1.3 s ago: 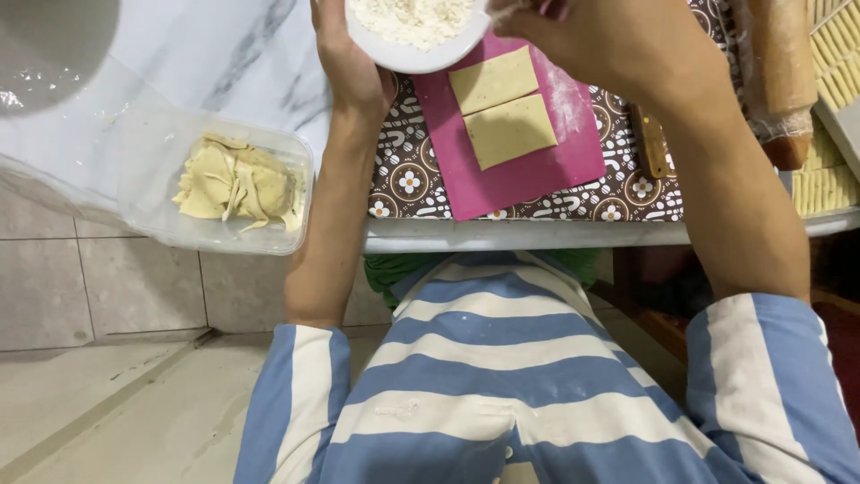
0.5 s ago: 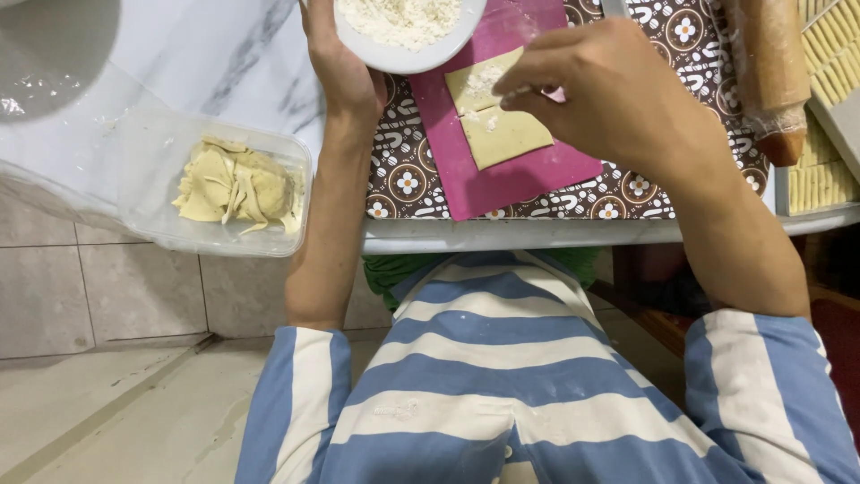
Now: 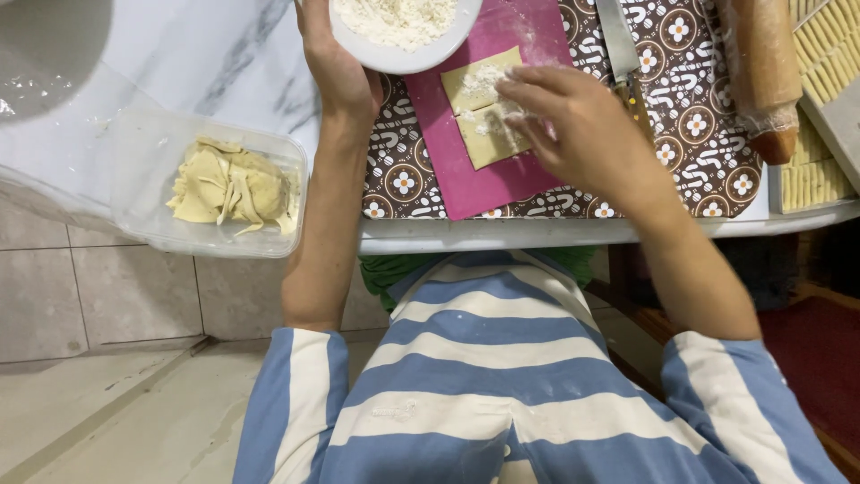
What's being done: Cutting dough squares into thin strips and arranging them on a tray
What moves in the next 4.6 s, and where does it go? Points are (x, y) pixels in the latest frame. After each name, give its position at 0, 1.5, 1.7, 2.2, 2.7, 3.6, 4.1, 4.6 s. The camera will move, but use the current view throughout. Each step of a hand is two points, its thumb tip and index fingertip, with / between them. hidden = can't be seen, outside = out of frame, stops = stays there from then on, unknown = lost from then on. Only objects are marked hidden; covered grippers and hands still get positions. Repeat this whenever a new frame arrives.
right hand: (513, 117)/(499, 83) (480, 179)/(501, 103) (453, 121)/(493, 44) (488, 154)/(519, 80) (466, 203)/(480, 124) (492, 135)/(510, 63) (512, 182)/(528, 110) (493, 191)/(509, 114)

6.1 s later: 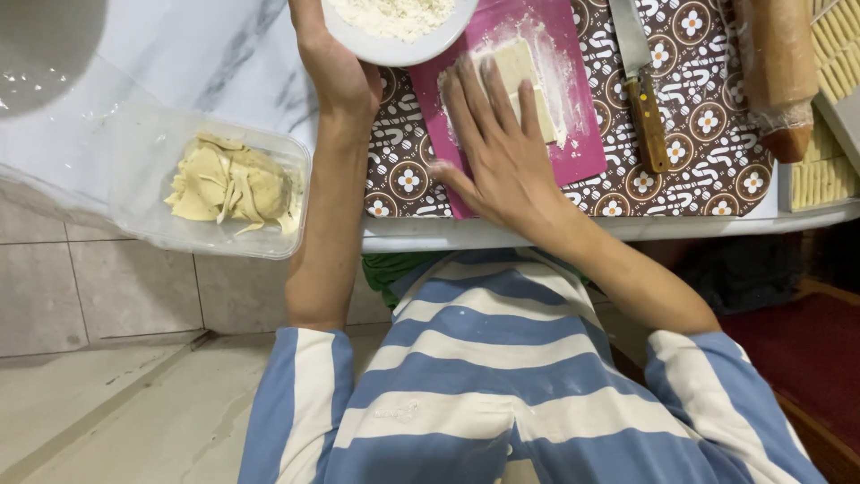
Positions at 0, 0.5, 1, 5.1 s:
right hand: (433, 163)/(456, 82) (473, 148)/(513, 72) (502, 176)/(541, 103) (492, 174)/(511, 98)

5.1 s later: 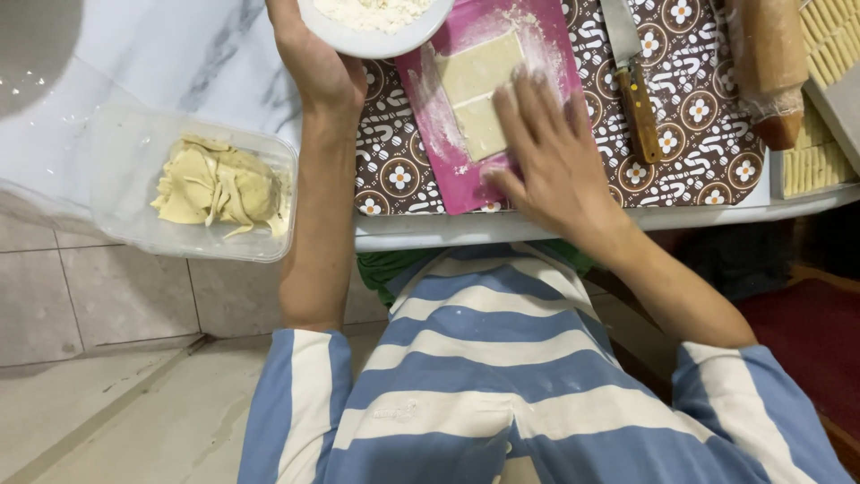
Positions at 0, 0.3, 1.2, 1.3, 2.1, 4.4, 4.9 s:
white bowl of flour: hidden (374, 8) (375, 8) (375, 7) (375, 0) outside outside
right hand: (482, 166)/(500, 88) (434, 186)/(449, 102) (499, 153)/(527, 76) (477, 126)/(510, 46) (434, 192)/(439, 104) outside (572, 59)/outside

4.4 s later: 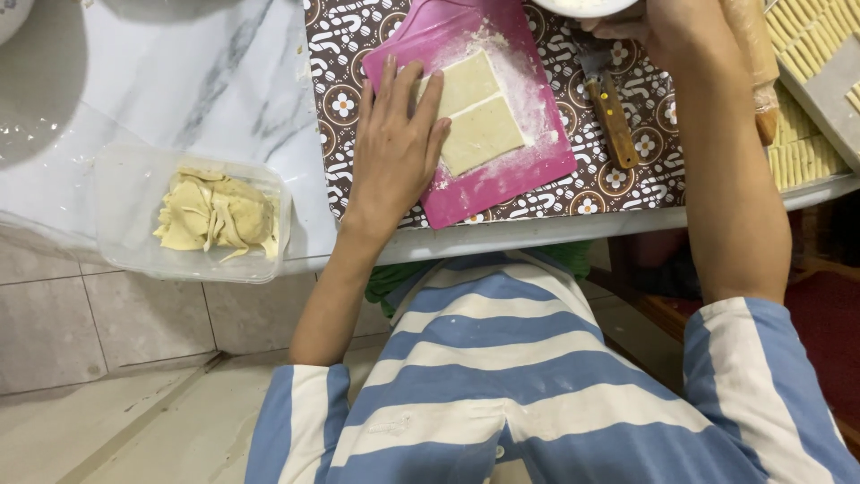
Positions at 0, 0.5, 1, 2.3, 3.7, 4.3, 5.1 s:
rectangular dough piece: (465, 83) (465, 83) (465, 83) (452, 84) (451, 89) (450, 94) (446, 87)
left hand: (446, 117)/(436, 74) (427, 116)/(408, 77) (426, 108)/(408, 78) (429, 82)/(428, 29) (434, 124)/(431, 104) (424, 118)/(431, 100) (433, 117)/(430, 92)
right hand: outside (542, 73)/(529, 12) (495, 69)/(477, 40) (478, 77)/(459, 48) (506, 88)/(488, 75) (496, 94)/(477, 86) (493, 83)/(475, 74)

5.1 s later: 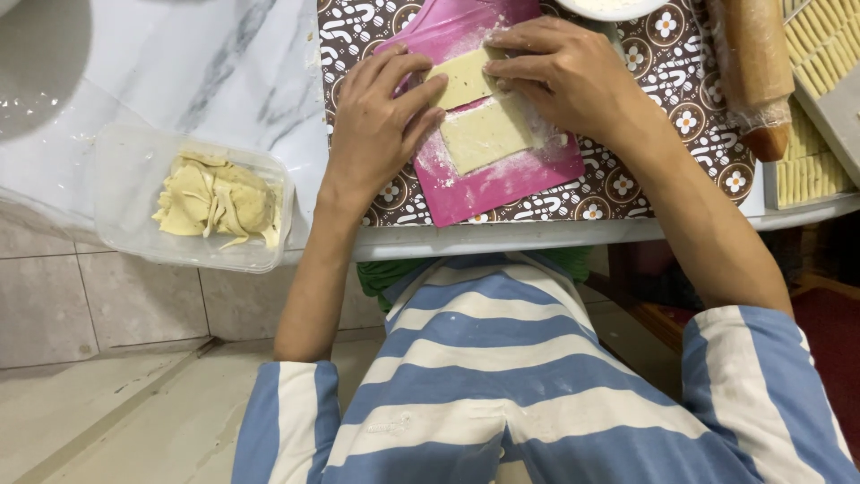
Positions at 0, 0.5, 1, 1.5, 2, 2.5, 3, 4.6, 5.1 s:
left hand: (445, 110)/(444, 83) (435, 142)/(426, 106) (437, 144)/(432, 104) (446, 145)/(438, 110) (450, 157)/(433, 115) (456, 134)/(435, 127) (442, 126)/(441, 87) (481, 171)/(489, 131) (501, 215)/(496, 155)
right hand: (509, 77)/(491, 67) (519, 93)/(504, 60) (527, 99)/(503, 76) (523, 102)/(500, 85) (514, 117)/(503, 92) (504, 109)/(519, 82) (509, 112)/(501, 87) (532, 141)/(515, 124) unknown

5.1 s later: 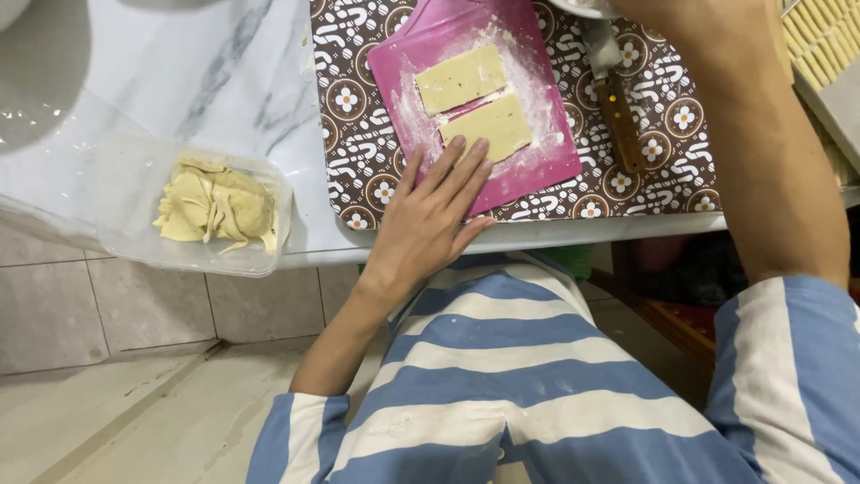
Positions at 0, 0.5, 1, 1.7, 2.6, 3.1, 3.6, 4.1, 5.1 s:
left hand: (499, 219)/(493, 159) (424, 183)/(414, 146) (426, 179)/(407, 134) (419, 193)/(403, 133) (415, 184)/(399, 135) (416, 183)/(394, 133) stops

